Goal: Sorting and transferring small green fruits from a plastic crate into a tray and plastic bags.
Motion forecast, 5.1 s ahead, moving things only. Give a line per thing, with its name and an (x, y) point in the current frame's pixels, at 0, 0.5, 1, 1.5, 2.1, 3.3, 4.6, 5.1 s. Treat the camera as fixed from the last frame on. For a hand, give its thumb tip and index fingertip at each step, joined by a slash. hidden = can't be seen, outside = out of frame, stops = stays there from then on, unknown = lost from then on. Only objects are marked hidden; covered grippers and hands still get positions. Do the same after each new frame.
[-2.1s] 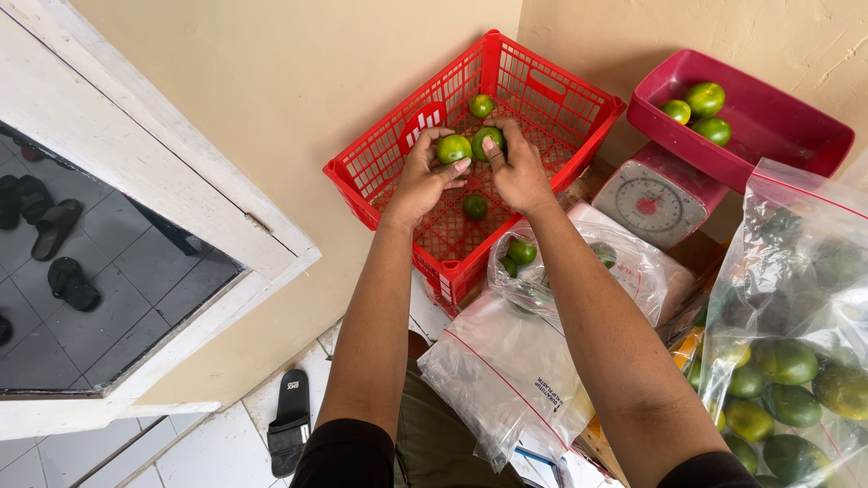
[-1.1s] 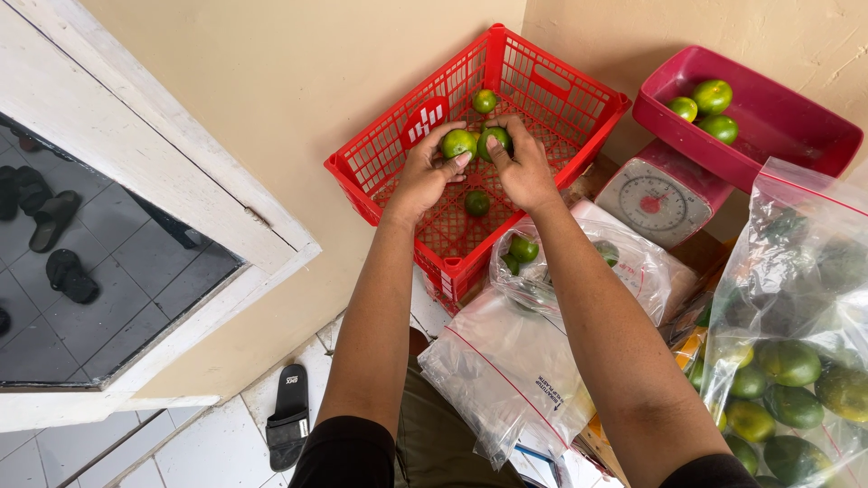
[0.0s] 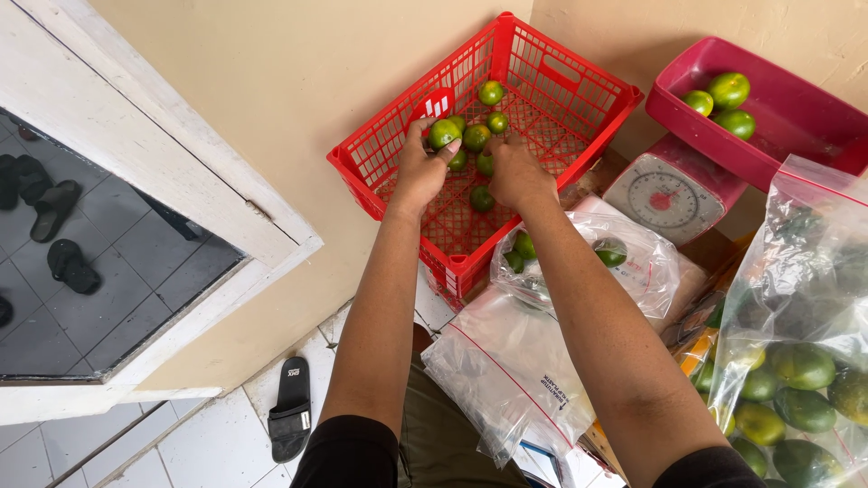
green citrus fruit: (443, 134) (449, 133) (474, 137) (476, 143) (474, 141) (478, 142) (479, 141) (541, 113)
green citrus fruit: (486, 163) (555, 125) stops
left hand: (455, 140)/(436, 119) (452, 139)/(448, 114) (474, 141)/(469, 117) (475, 139)/(478, 115) (469, 138)/(468, 121) (469, 138)/(474, 121) (475, 140)/(470, 123) (480, 122)/(483, 112)
right hand: (497, 185)/(486, 158) (490, 165)/(483, 127) (503, 134)/(485, 112) (481, 132)/(477, 124) (486, 131)/(480, 130) (484, 131)/(477, 126) (487, 128)/(476, 123) (539, 104)/(531, 94)

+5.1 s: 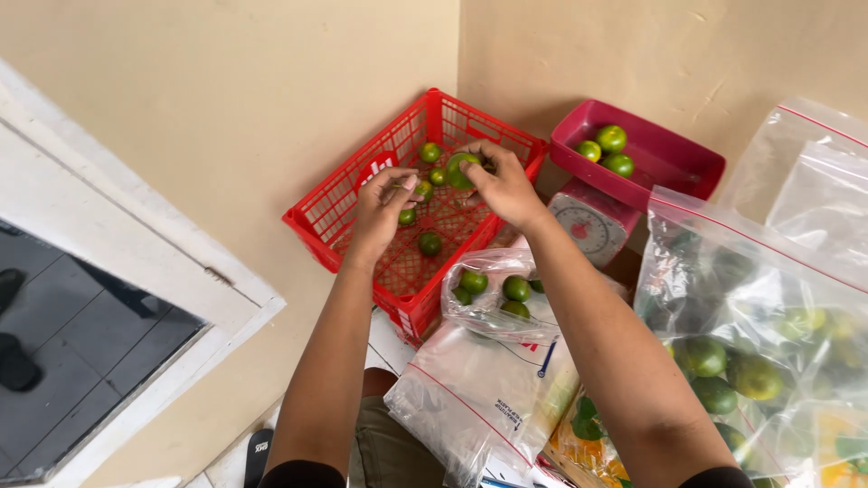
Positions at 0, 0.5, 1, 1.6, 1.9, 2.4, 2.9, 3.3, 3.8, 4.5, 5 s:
green citrus fruit: (462, 169) (642, 121) (635, 149) stops
dark green citrus fruit: (429, 244) (429, 244) (429, 244) (429, 244) (429, 244) (428, 246) (428, 247) (426, 211) (420, 202) (426, 181) (423, 178)
small green citrus fruit: (406, 216) (406, 216) (406, 216) (406, 216) (405, 216) (405, 217) (405, 217) (399, 221) (399, 208) (398, 186) (394, 186)
left hand: (414, 180)/(417, 171) (609, 170)/(609, 156) (629, 177)/(628, 165) (605, 163)/(606, 150) (458, 141)/(461, 142) (399, 246)/(407, 206) (396, 249)/(403, 211) (389, 242)/(398, 215) (385, 246)/(392, 225) (390, 177)/(399, 165) (391, 176)/(399, 165)
right hand: (459, 162)/(454, 154) (638, 113)/(650, 109) (634, 143)/(649, 142) (647, 147)/(644, 130) (589, 104)/(584, 90) (421, 235)/(409, 219) (437, 257)/(439, 238) (423, 226)/(435, 203) (411, 212)/(418, 192) (417, 174)/(417, 166) (408, 181)/(429, 165)

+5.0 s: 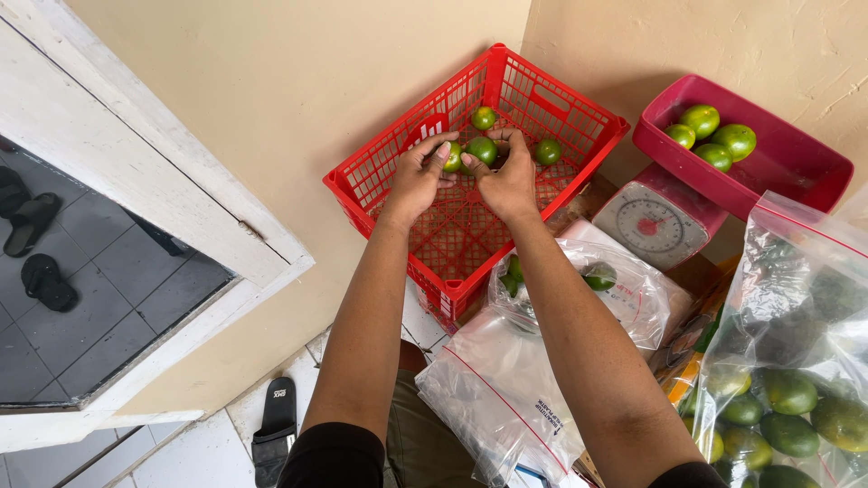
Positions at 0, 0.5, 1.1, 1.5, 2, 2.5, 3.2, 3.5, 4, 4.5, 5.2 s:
small green citrus fruit: (449, 156) (446, 154) (451, 156) (454, 157) (451, 152) (452, 151) (451, 157) (451, 156) (449, 155) (448, 159) (442, 220)
left hand: (447, 144)/(456, 132) (450, 148)/(454, 131) (455, 152)/(457, 136) (458, 153)/(462, 134) (448, 143)/(451, 130) (465, 160)/(456, 128) (452, 153)/(457, 135) (453, 154)/(459, 135) (450, 149)/(459, 135) (451, 155)/(459, 137) (450, 207)/(444, 207)
right hand: (465, 152)/(490, 135) (467, 150)/(488, 133) (475, 149)/(485, 132) (474, 147)/(481, 128) (482, 140)/(493, 129) (478, 146)/(488, 128) (480, 145)/(486, 125) stops

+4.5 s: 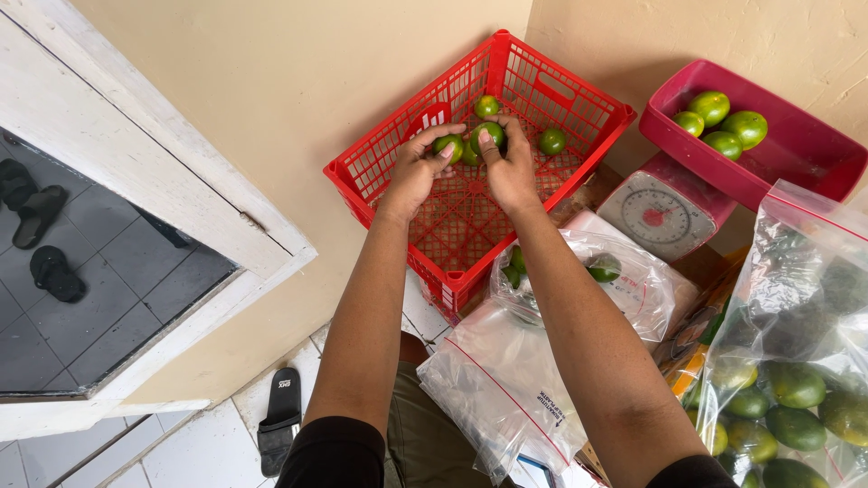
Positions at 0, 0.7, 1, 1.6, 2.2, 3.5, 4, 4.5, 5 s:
dark green citrus fruit: (487, 138) (494, 137) (500, 140) (490, 140) (488, 141) (469, 145) stops
small green citrus fruit: (449, 148) (444, 211) (445, 204) (447, 190) (442, 196) hidden (428, 205) stops
left hand: (453, 144)/(460, 126) (452, 197)/(446, 197) (448, 194)/(454, 193) (450, 178)/(454, 178) (446, 203)/(454, 200) (478, 160)/(471, 130) (461, 144)/(470, 121) (456, 142)/(461, 126) (455, 140)/(462, 125)
right hand: (488, 128)/(486, 119) (489, 134)/(501, 122) (496, 125)/(489, 130) (485, 129)/(489, 126) (515, 120)/(491, 138) (485, 132)/(470, 131) (470, 137)/(465, 130) stops

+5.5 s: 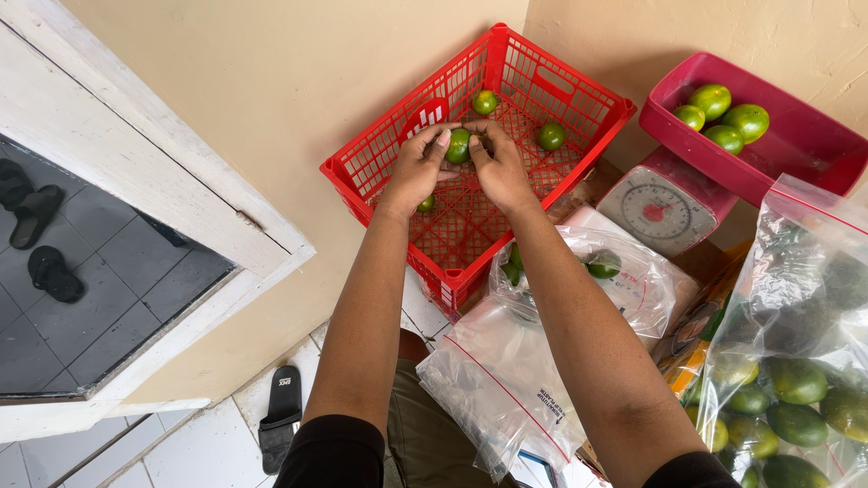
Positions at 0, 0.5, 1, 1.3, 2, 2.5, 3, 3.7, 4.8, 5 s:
dark green citrus fruit: (457, 145) (458, 147) (457, 142) (459, 141) (459, 142) (468, 135) (600, 94) (780, 132) (781, 146) (781, 148)
left hand: (444, 132)/(458, 121) (448, 132)/(459, 123) (454, 136)/(454, 121) (447, 134)/(454, 120) (452, 132)/(455, 119) (469, 151)/(460, 124) (558, 144)/(561, 96) (749, 156)/(742, 139) (604, 70)/(613, 55) (459, 116)/(467, 103)
right hand: (473, 136)/(460, 128) (463, 137)/(459, 131) (475, 131)/(461, 132) (491, 132)/(480, 127) (460, 133)/(460, 123) (477, 127)/(479, 116) (589, 94)/(611, 69) (774, 131)/(789, 120) (756, 58)/(736, 42) (588, 95)/(573, 86)

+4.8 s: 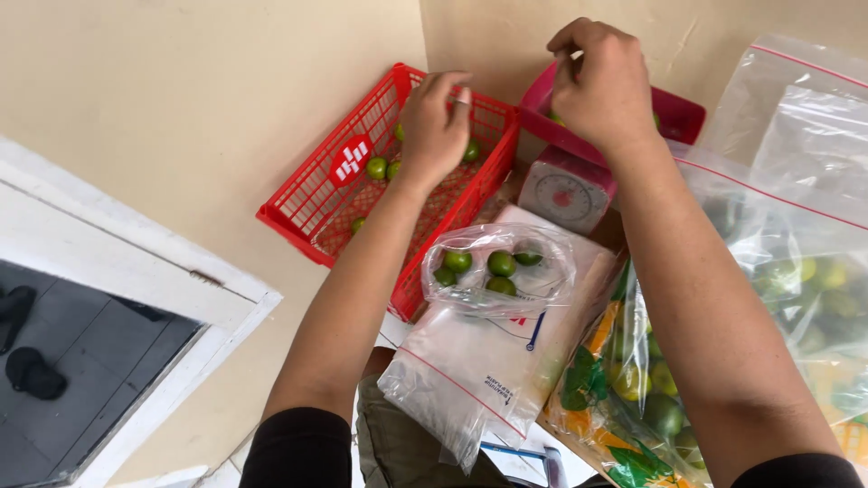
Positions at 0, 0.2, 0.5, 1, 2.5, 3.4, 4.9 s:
small green citrus fruit: (359, 225) (359, 225) hidden hidden (364, 202) (353, 176) (360, 176)
small green citrus fruit: (395, 171) (395, 171) (395, 171) (396, 172) (387, 212) (382, 173) (385, 167)
left hand: (463, 91)/(469, 77) (367, 149)/(373, 137) (366, 223)/(369, 212) (356, 242)/(361, 221) (365, 203)/(365, 196) (347, 173)/(353, 161) (351, 166)/(360, 156)
right hand: (570, 61)/(552, 52) (459, 113)/(447, 107) (391, 191)/(384, 166) (414, 211)/(400, 176) (384, 235)/(388, 205) (372, 187)/(368, 164) (373, 179)/(371, 156)

